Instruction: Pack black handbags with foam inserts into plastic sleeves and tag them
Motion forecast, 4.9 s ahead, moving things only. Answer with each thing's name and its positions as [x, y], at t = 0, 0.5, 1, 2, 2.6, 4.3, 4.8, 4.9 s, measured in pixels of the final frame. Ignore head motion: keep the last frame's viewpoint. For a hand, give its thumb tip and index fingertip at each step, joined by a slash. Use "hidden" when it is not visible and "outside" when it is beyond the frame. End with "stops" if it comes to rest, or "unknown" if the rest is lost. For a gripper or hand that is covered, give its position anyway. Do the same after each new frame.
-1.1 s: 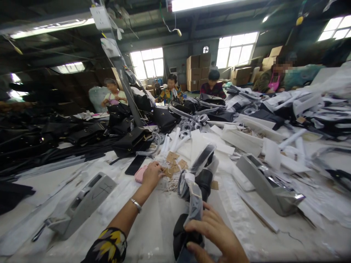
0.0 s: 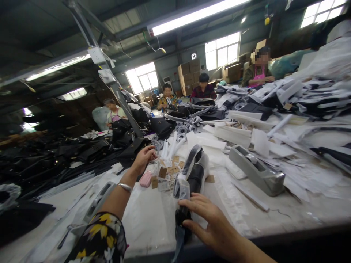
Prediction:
black handbag with white wrapping: [190, 188] [177, 199] [166, 195] [185, 194] [190, 206] hidden hidden hidden
hang tag with string: [156, 158] [152, 166] [148, 177] [178, 185] [188, 205] [176, 195] [175, 199] [176, 199]
left hand: [156, 149]/[157, 148] [170, 143]/[174, 139] [146, 171]/[146, 173] [182, 199]/[184, 196] [165, 207]/[169, 195] [191, 218]/[196, 194] [204, 214]/[206, 194] [200, 215]/[205, 191]
right hand: [186, 223]/[179, 204] [175, 171]/[177, 148] [178, 178]/[177, 181] [181, 217]/[171, 204] [204, 219]/[199, 217] unknown

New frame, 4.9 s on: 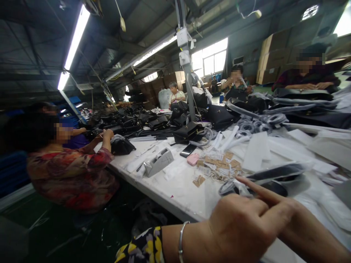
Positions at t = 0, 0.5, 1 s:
black handbag with white wrapping: hidden [266, 185] [257, 188]
hang tag with string: [242, 188] [249, 195] [232, 198]
left hand: [275, 220]/[295, 202] [257, 224]/[275, 211] [232, 202]/[235, 197]

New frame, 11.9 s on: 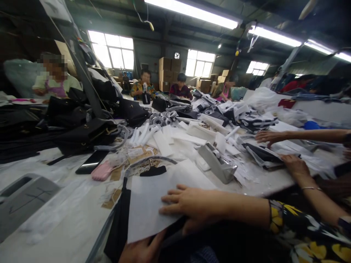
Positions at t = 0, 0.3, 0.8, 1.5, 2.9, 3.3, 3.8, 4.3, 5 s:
black handbag with gold clasp: [148, 223] [154, 214] [155, 213] [157, 206] [157, 206] [157, 206] [157, 206] [157, 195] [157, 199]
thin white tissue sheet: [162, 201] [155, 179] [153, 207] [158, 195] [159, 198] [158, 197] [158, 195] [158, 188] [158, 192]
left hand: [151, 242]/[166, 226] [155, 240]/[170, 219] [158, 242]/[166, 224] [169, 224]/[171, 213] [158, 223]/[160, 208] [158, 229]/[161, 204] [148, 216]/[151, 204] [147, 190]/[145, 186] [147, 187]/[148, 187]
right hand: [180, 236]/[159, 213] [175, 190]/[159, 186] [174, 229]/[155, 215] [169, 234]/[156, 213] [169, 218]/[161, 210] [174, 221]/[160, 203] [176, 210]/[166, 194] [167, 181]/[166, 179] [166, 182]/[156, 176]

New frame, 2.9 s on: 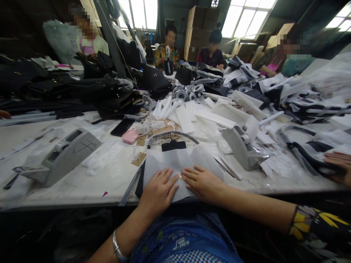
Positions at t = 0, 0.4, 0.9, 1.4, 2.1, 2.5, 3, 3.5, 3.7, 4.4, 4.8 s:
black handbag with gold clasp: [175, 174] [175, 174] [175, 174] [177, 166] [176, 168] [177, 171] [178, 171] [178, 173] [178, 174] [175, 173] [175, 172]
thin white tissue sheet: [178, 168] [177, 167] [177, 165] [178, 160] [178, 163] [182, 168] [185, 173] [185, 176] [183, 179] [180, 176] [178, 175]
left hand: [176, 186]/[179, 176] [176, 191]/[180, 173] [168, 180]/[171, 171] [169, 160]/[167, 156] [168, 157]/[169, 157] [182, 176]/[181, 162] [181, 191]/[183, 170] [182, 190]/[183, 171] [182, 191]/[182, 173] [181, 192]/[185, 184] [180, 191]/[185, 185]
right hand: [186, 186]/[179, 178] [190, 189]/[179, 172] [193, 181]/[185, 166] [187, 156]/[186, 154] [185, 156]/[176, 149] [185, 156]/[175, 149] [182, 149]/[177, 144] [178, 148]/[172, 146] [192, 170]/[178, 171] [181, 177]/[178, 177] [180, 175]/[180, 175]

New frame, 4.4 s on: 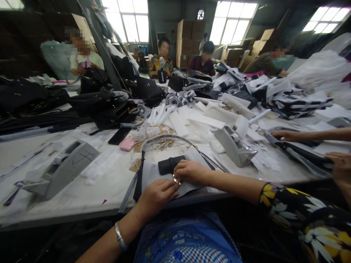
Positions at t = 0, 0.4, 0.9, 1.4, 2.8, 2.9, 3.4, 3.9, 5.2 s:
flat white foam pad: [204, 119] [204, 119] [197, 113] [173, 175] [178, 180] [176, 179] [173, 174] [172, 174] [172, 177]
white foam tube: hidden hidden hidden hidden [176, 94] [181, 94] [192, 209] hidden hidden
left hand: [176, 193]/[180, 185] [176, 192]/[180, 186] [175, 192]/[179, 184] [173, 195]/[177, 191] [178, 187]/[184, 177] [173, 190]/[182, 176] [173, 183]/[182, 171] [174, 190]/[182, 174] [179, 191]/[188, 177]
right hand: [177, 179]/[174, 179] [176, 177]/[176, 177] [211, 124]/[204, 114] [187, 184]/[173, 178] [185, 92]/[182, 89] [192, 97]/[189, 92] [207, 205]/[198, 201] [191, 196]/[184, 193] [209, 195]/[206, 197]

